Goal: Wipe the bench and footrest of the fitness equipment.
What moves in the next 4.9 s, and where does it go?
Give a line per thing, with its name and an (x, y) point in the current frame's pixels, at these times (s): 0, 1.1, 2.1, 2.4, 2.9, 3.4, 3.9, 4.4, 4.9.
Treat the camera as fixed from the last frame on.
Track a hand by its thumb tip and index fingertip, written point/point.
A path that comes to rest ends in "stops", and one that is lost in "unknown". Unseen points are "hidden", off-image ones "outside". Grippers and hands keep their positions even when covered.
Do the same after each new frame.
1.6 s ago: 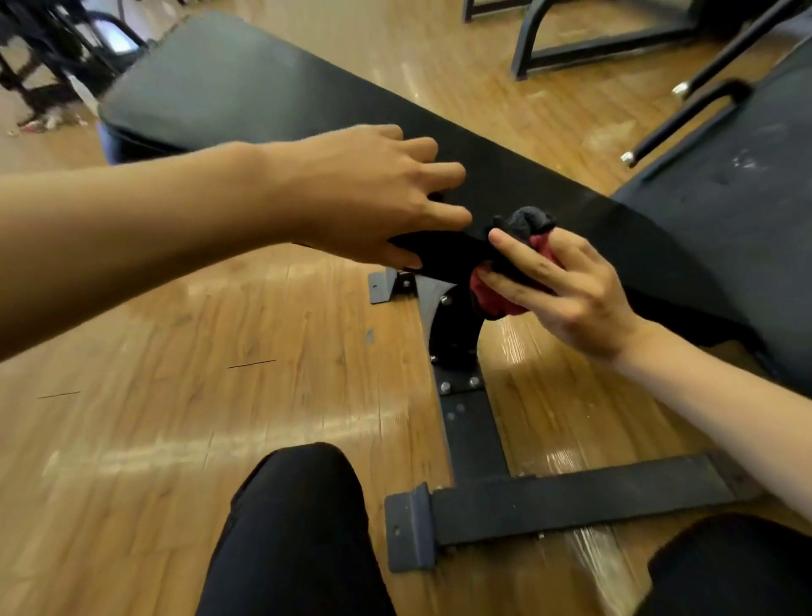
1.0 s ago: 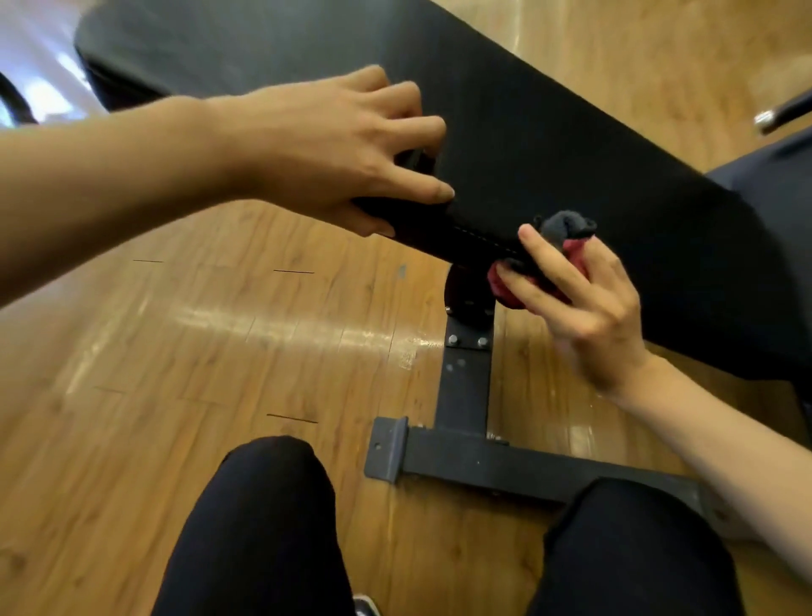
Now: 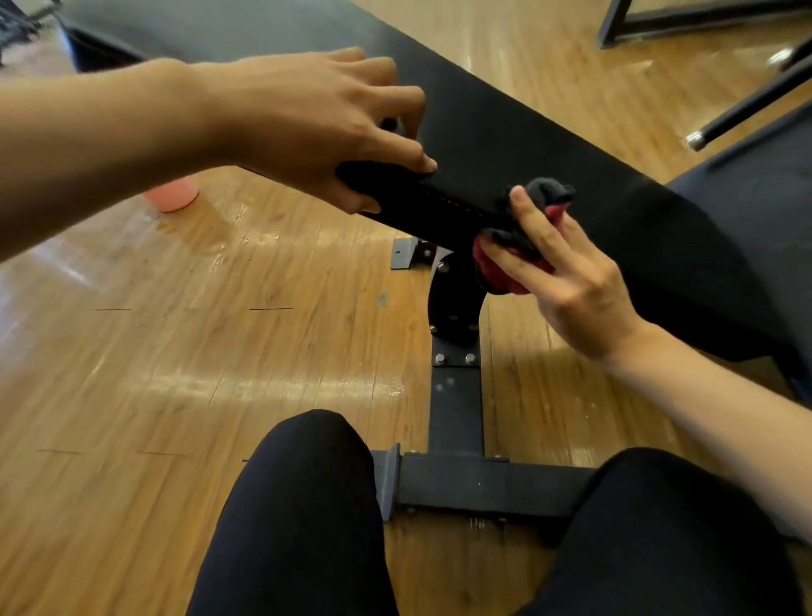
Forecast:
red and dark grey cleaning cloth: (520, 239) (487, 222) (469, 211) (586, 267) (549, 248) (635, 289) (576, 258) (566, 253) (560, 250)
left hand: (377, 201)/(440, 157) (383, 200)/(441, 153) (382, 197)/(437, 149) (384, 201)/(444, 152) (481, 227)/(514, 171) (491, 255)/(548, 198) stops
right hand: (526, 246)/(498, 222) (484, 233)/(465, 208) (461, 225)/(444, 200) (587, 270)/(562, 251) (549, 256)/(520, 238) (629, 296)/(609, 273) (571, 266)/(553, 245) (561, 265)/(545, 242) (550, 262)/(535, 241)

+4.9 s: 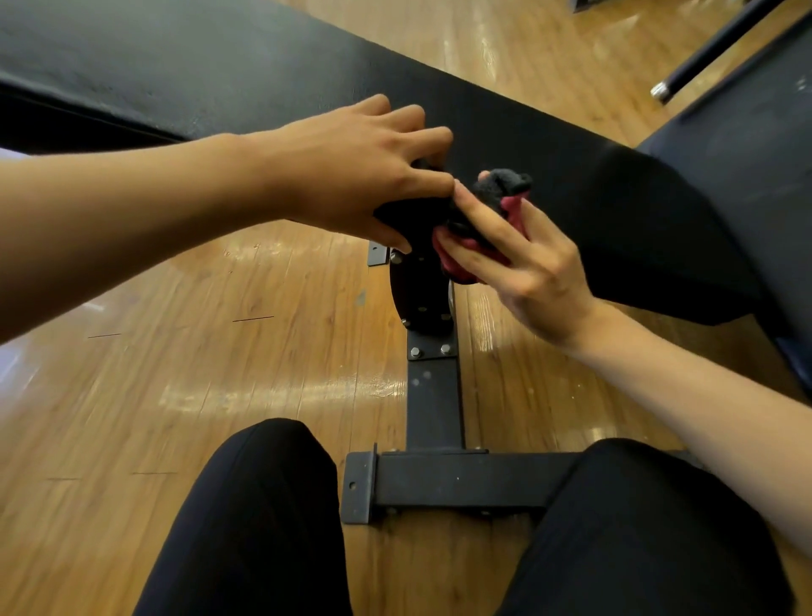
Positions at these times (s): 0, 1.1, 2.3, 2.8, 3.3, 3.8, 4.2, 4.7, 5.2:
red and dark grey cleaning cloth: (481, 226) (537, 240) (649, 279) (673, 290) (702, 299) (689, 290) (638, 278) (754, 305) (775, 308)
left hand: (411, 241)/(459, 175) (414, 241)/(458, 171) (499, 264)/(503, 192) (559, 272)/(612, 217) (557, 270)/(601, 216) stops
right hand: (475, 240)/(453, 219) (529, 250)/(502, 227) (643, 289)/(621, 268) (656, 292)/(644, 271) (685, 299)/(685, 275) (670, 285)/(685, 255) (623, 283)/(630, 253) (720, 315)/(771, 276) (746, 324)/(786, 280)

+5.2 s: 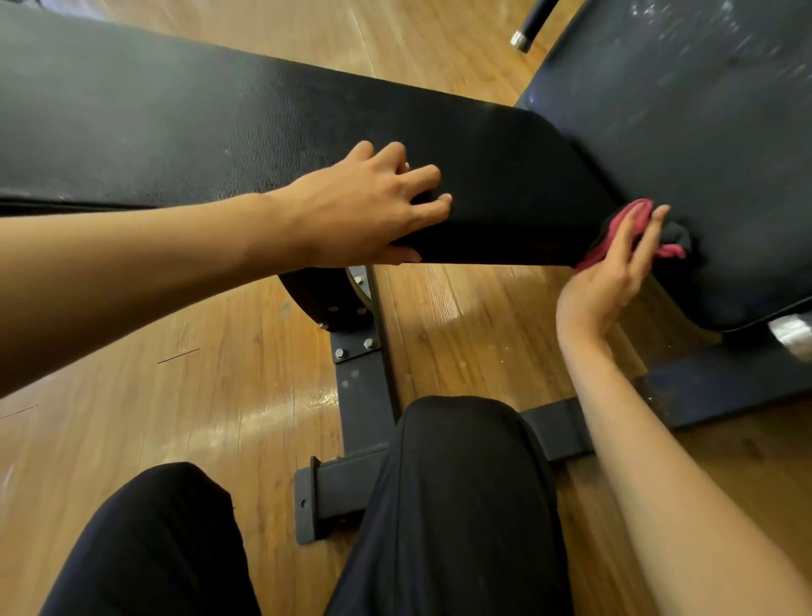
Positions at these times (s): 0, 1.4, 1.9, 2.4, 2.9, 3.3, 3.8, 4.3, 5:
red and dark grey cleaning cloth: (637, 236) (576, 176) hidden hidden outside outside outside outside outside
left hand: (415, 247)/(447, 181) (443, 227)/(435, 133) unknown
right hand: (617, 257)/(641, 206) (537, 190)/(557, 151) unknown

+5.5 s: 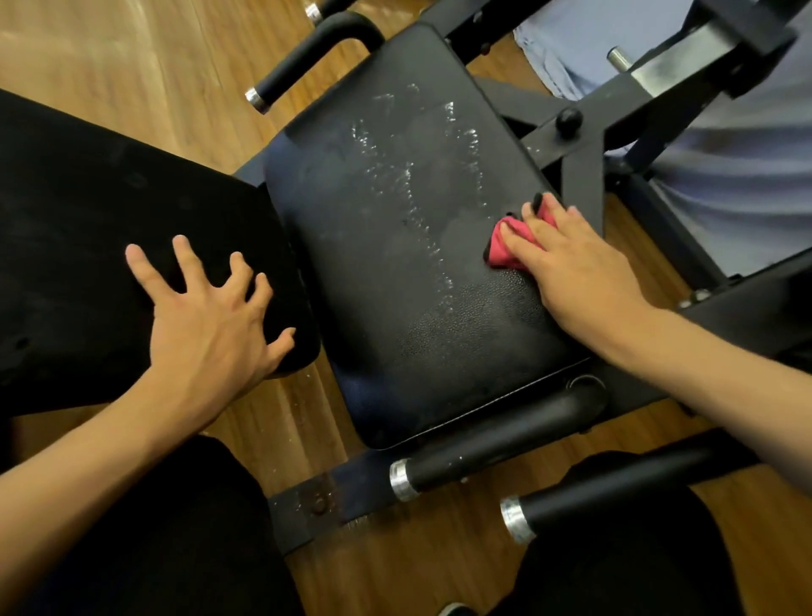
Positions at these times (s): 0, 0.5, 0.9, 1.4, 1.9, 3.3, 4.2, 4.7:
red and dark grey cleaning cloth: (519, 235) (545, 267) (545, 285) (561, 310) (551, 269) (502, 291) (503, 352) (472, 389)
right hand: (544, 269)/(516, 225) (566, 291)/(539, 249) (578, 324)/(538, 267) (603, 354)/(555, 293) (581, 303)/(553, 253) (509, 315)/(495, 298) (524, 360)/(482, 366) (499, 403)/(495, 417)

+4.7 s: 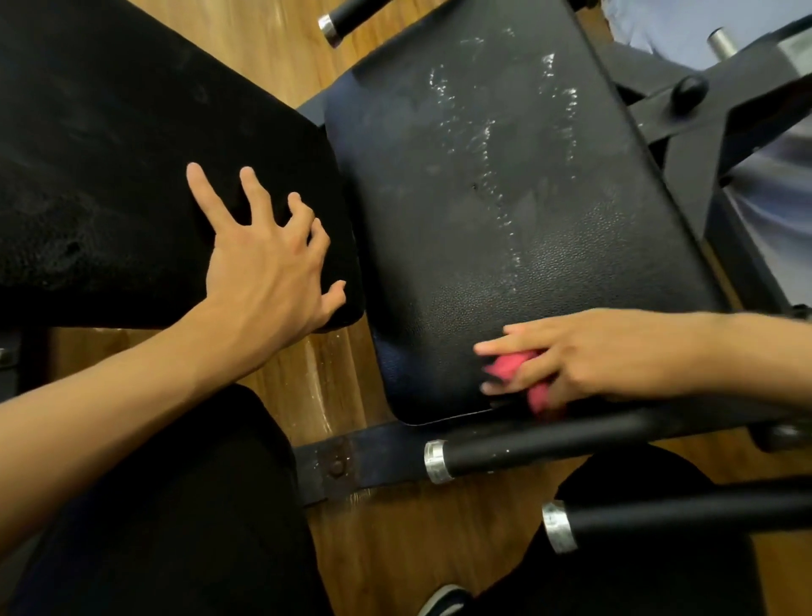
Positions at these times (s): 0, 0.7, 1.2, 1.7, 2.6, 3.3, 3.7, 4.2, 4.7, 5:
red and dark grey cleaning cloth: (523, 378) (454, 375) (543, 380) (481, 385) (484, 324) (442, 324) (560, 259) (477, 274) (407, 274) (428, 299)
right hand: (552, 398)/(543, 412) (468, 386)/(444, 380) (584, 439)/(538, 438) (504, 393)/(472, 395) (517, 330)/(472, 326) (463, 334)/(437, 335) (565, 274)/(543, 266) (498, 285)/(471, 284) (415, 294)/(411, 296) (449, 319)/(437, 326)

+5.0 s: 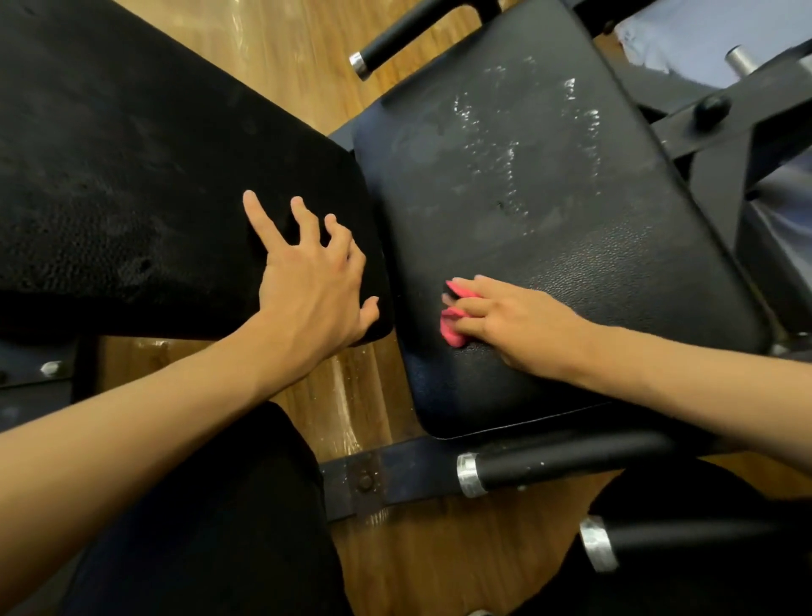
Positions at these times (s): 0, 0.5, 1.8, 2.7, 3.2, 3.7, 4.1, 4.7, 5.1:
red and dark grey cleaning cloth: (457, 314) (489, 265) (395, 255) (524, 327) (461, 195) (503, 268) (572, 298) (561, 242) (545, 156)
right hand: (479, 333)/(466, 340) (510, 281)/(490, 278) (408, 280)/(408, 279) (568, 343)/(513, 347) (490, 210)/(460, 209) (546, 280)/(497, 278) (634, 337)/(557, 303) (608, 281)/(551, 250) (562, 177)/(535, 169)

